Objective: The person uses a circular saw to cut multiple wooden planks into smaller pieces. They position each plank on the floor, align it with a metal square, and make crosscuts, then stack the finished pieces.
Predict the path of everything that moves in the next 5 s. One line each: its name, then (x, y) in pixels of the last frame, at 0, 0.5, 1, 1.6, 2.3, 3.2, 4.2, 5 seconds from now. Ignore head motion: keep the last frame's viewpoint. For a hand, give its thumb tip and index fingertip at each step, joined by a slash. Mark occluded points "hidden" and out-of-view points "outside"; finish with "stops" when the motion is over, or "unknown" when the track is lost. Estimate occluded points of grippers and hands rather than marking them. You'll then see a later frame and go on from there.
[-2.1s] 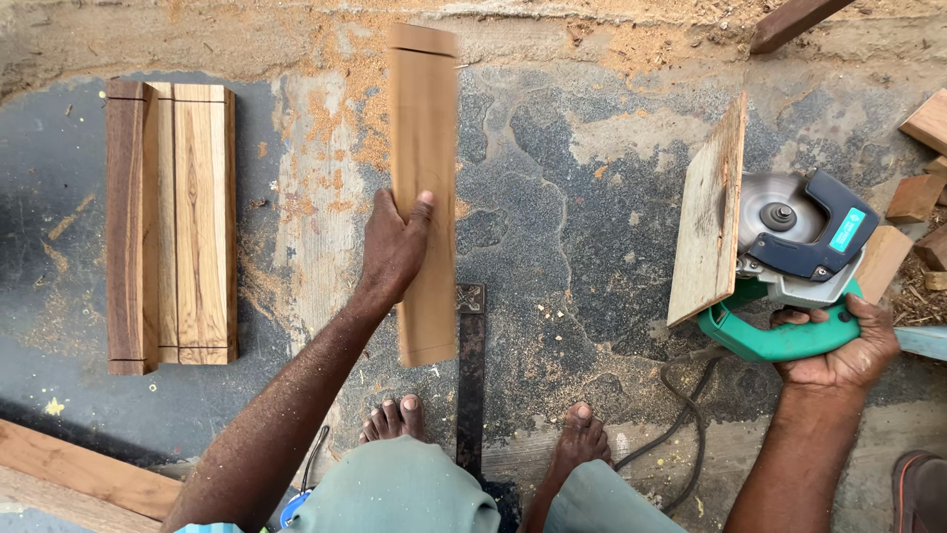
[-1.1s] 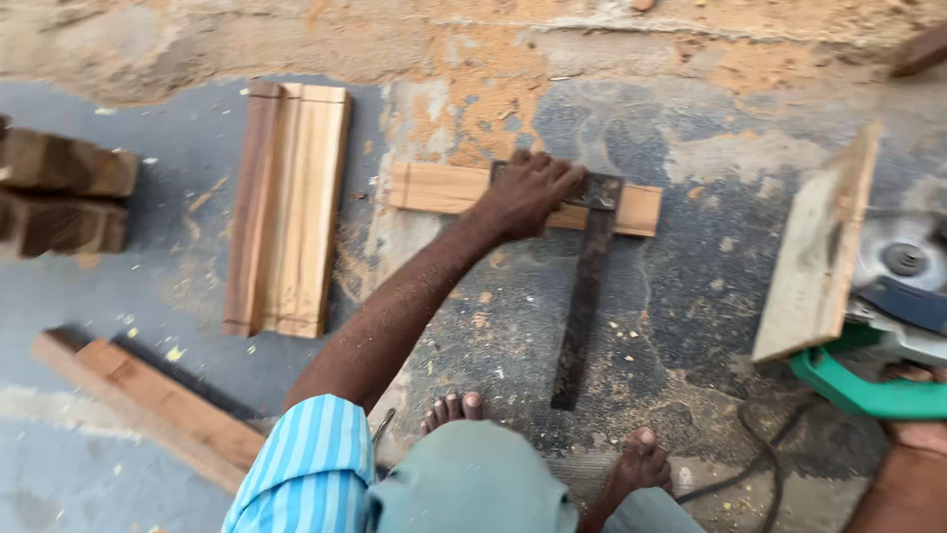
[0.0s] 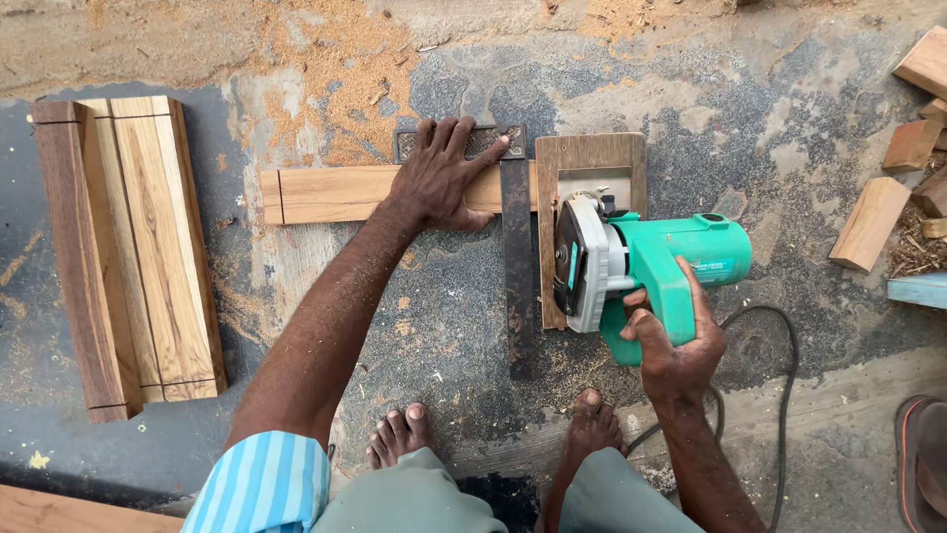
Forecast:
green circular saw: (629, 259) (632, 228) (630, 215) (627, 203) (624, 152) (792, 215) (800, 221) (785, 226)
metal try square: (516, 207) (518, 198) (516, 195) (514, 195) (514, 187) (465, 276) (448, 375) (448, 375)
wide light wooden plank: (382, 194) (382, 194) (382, 194) (382, 194) (382, 194) (382, 194) (455, 247) (457, 304)
left hand: (490, 226)/(501, 142) (505, 217)/(507, 129) (504, 217)/(506, 128) (507, 215)/(507, 124) (510, 215)/(510, 128) (431, 247)/(409, 216) (442, 254)/(451, 223) (433, 338)/(442, 291)
right hand: (648, 307)/(680, 254) (658, 272)/(677, 215) (663, 260)/(678, 199) (661, 244)/(678, 184) (659, 192)/(673, 131) (868, 271)/(850, 263) (865, 276)/(852, 265) (841, 273)/(839, 272)

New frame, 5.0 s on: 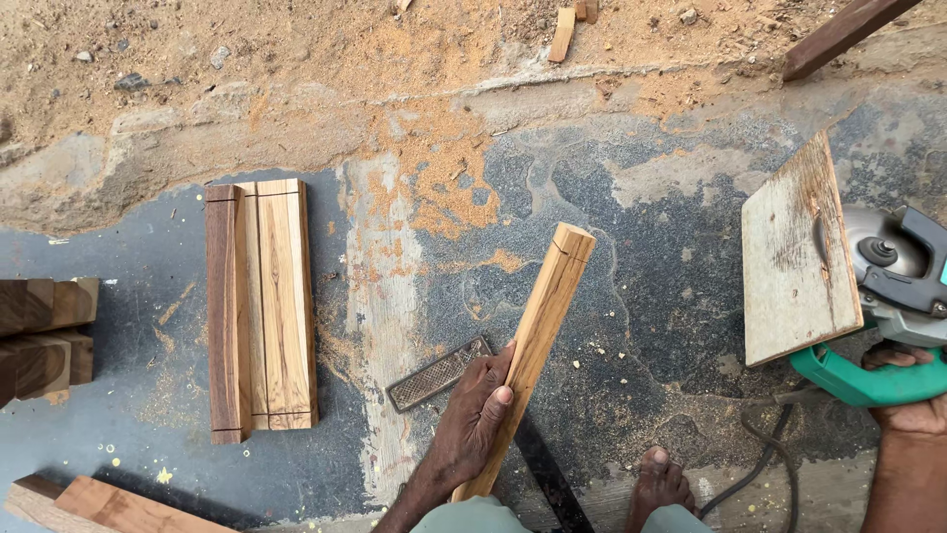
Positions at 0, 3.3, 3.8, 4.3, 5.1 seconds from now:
green circular saw: (866, 284) (871, 264) (874, 290) (839, 297) (739, 270)
metal try square: (530, 441) (530, 441) (530, 441) (588, 276) (599, 264)
wide light wooden plank: (528, 355) (268, 310) stops
narrow reddish wooden plank: (141, 511) (417, 298) (453, 254) stops
left hand: (505, 386)/(512, 344) (417, 323)/(402, 301) (489, 322)/(460, 293) (501, 261)/(490, 226) (547, 265)/(554, 199)
right hand: (939, 335)/(936, 334) outside outside (946, 352)/(921, 344) (768, 316)/(790, 259)

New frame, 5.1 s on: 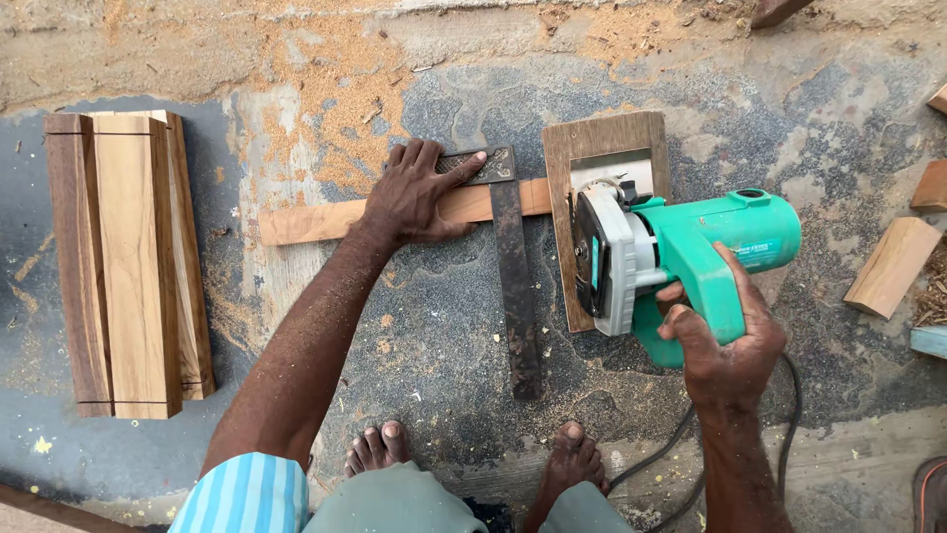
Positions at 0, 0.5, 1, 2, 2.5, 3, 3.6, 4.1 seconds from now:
green circular saw: (658, 252) (614, 240) (609, 232) (611, 200) (592, 123) (752, 267) (781, 281) (779, 280)
metal try square: (509, 237) (508, 229) (511, 218) (515, 215) (518, 221) (495, 246) (451, 349) (451, 349)
narrow reddish wooden plank: (363, 218) (363, 218) (363, 218) (363, 218) (363, 218) (363, 218) (415, 248) (415, 256)
left hand: (469, 229)/(481, 155) (478, 221)/(480, 149) (484, 217)/(486, 141) (486, 220)/(488, 143) (482, 218)/(488, 142) (452, 215)/(442, 171) (423, 246)/(411, 214) (429, 238)/(427, 216)
right hand: (680, 305)/(712, 243) (636, 291)/(665, 230) (644, 280)/(666, 215) (647, 245)/(664, 178) (629, 151)/(636, 88) (859, 330)/(840, 302) (862, 346)/(848, 333) (864, 346)/(850, 330)

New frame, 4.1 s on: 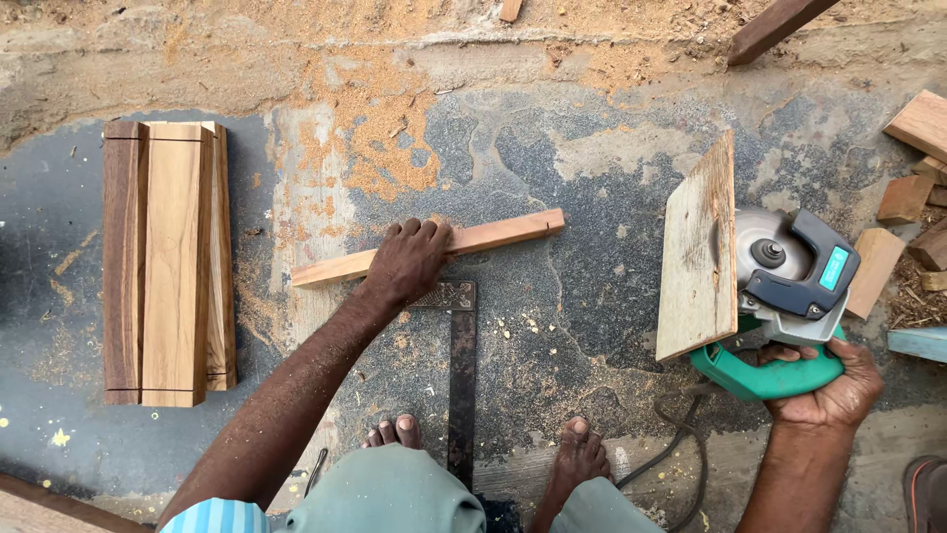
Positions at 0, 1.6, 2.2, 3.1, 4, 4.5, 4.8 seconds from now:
green circular saw: (762, 284) (689, 264) (672, 280) (605, 241) (602, 219) (602, 204) (599, 174)
metal try square: (462, 348) (506, 225) (515, 240) (514, 226) stops
narrow reddish wooden plank: (441, 244) (396, 209) stops
left hand: (443, 244)/(441, 224) (498, 227)/(520, 156) (501, 236)/(505, 176) (510, 231)/(512, 167) stops
right hand: (842, 341)/(828, 328) (788, 312)/(766, 293) (725, 334)/(738, 288) (631, 282)/(651, 226) (632, 261)/(649, 203) (631, 239)/(646, 184) (628, 211)/(642, 155)

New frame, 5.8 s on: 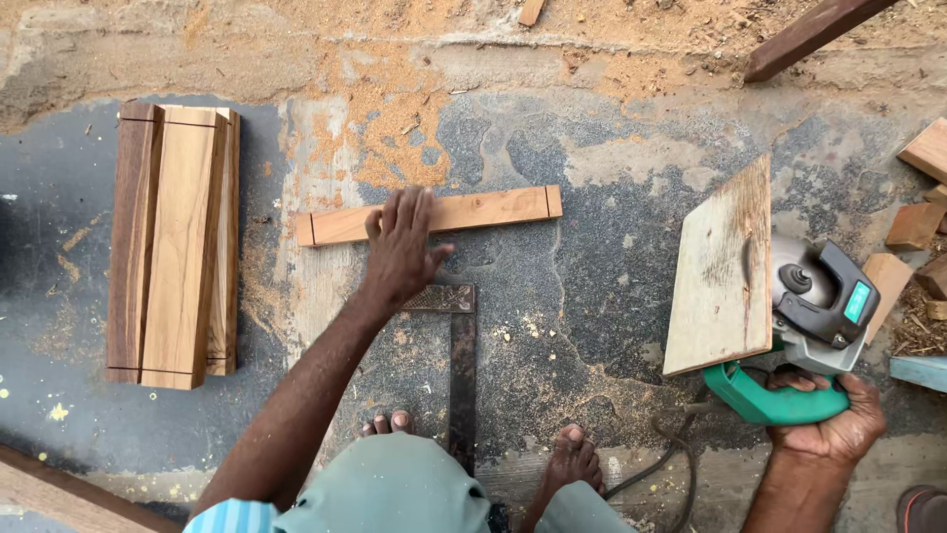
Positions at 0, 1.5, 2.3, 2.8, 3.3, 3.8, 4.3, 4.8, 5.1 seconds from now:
green circular saw: (777, 308) hidden hidden (686, 321) (786, 312) (777, 315) (768, 320) (785, 322) (731, 310)
metal try square: (463, 352) (463, 352) (463, 352) (463, 352) (463, 352) (463, 352) (476, 358) (597, 261) (596, 262)
narrow reddish wooden plank: (432, 215) (86, 200) (154, 247) stops
long dark wooden plank: (74, 496) (74, 496) outside (38, 401) (438, 221) (436, 222) (423, 227) stops
left hand: (450, 254)/(429, 202) (152, 204)/(85, 185) outside/(51, 455) (123, 369)/(153, 341) (454, 223)/(453, 207) (416, 245)/(432, 205) (427, 319)/(428, 278) (551, 258)/(574, 201) (547, 258)/(578, 202)

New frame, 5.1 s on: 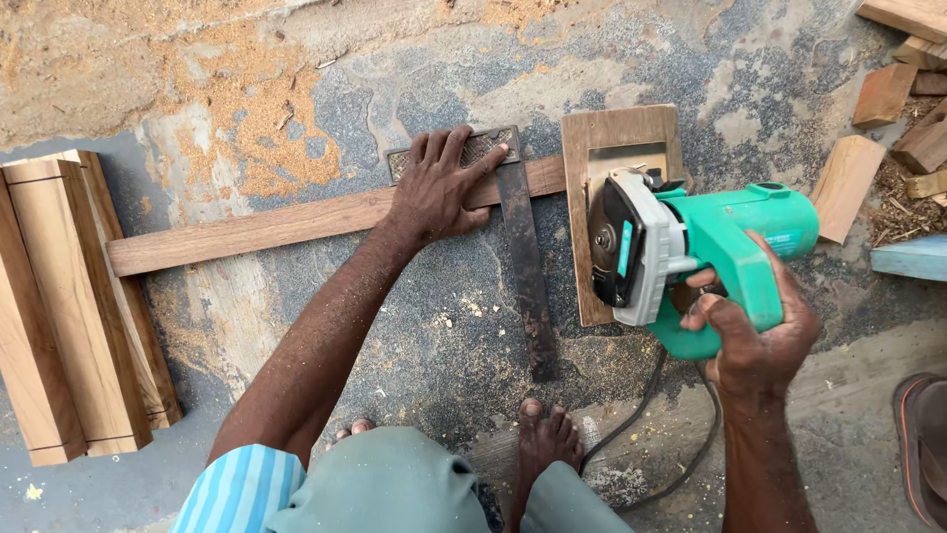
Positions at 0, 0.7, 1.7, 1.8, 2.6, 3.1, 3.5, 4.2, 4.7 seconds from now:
green circular saw: (673, 244) (632, 216) (632, 191) (630, 186) (622, 142) (693, 136) (793, 216) (726, 222) (681, 263)
metal try square: (519, 219) (518, 206) (520, 202) (520, 201) (521, 198) (499, 204) (398, 323) (386, 321) (386, 321)
long dark wooden plank: (340, 216) (340, 216) (340, 216) (340, 216) (340, 216) (340, 216) (340, 216) (349, 165) (400, 180)
left hand: (485, 216)/(502, 148) (508, 208)/(513, 133) (509, 205)/(514, 133) (509, 204)/(515, 134) (509, 204)/(515, 133) (474, 186)/(464, 121) (368, 287)/(338, 248) (362, 178)/(336, 173) (356, 167)/(365, 186)
right hand: (714, 296)/(738, 233) (663, 266)/(683, 209) (669, 236)/(686, 170) (669, 233)/(686, 165) (662, 184)/(676, 116) (785, 169)/(772, 146) (697, 313)/(697, 306) (537, 377)/(557, 376) (544, 358)/(541, 364)

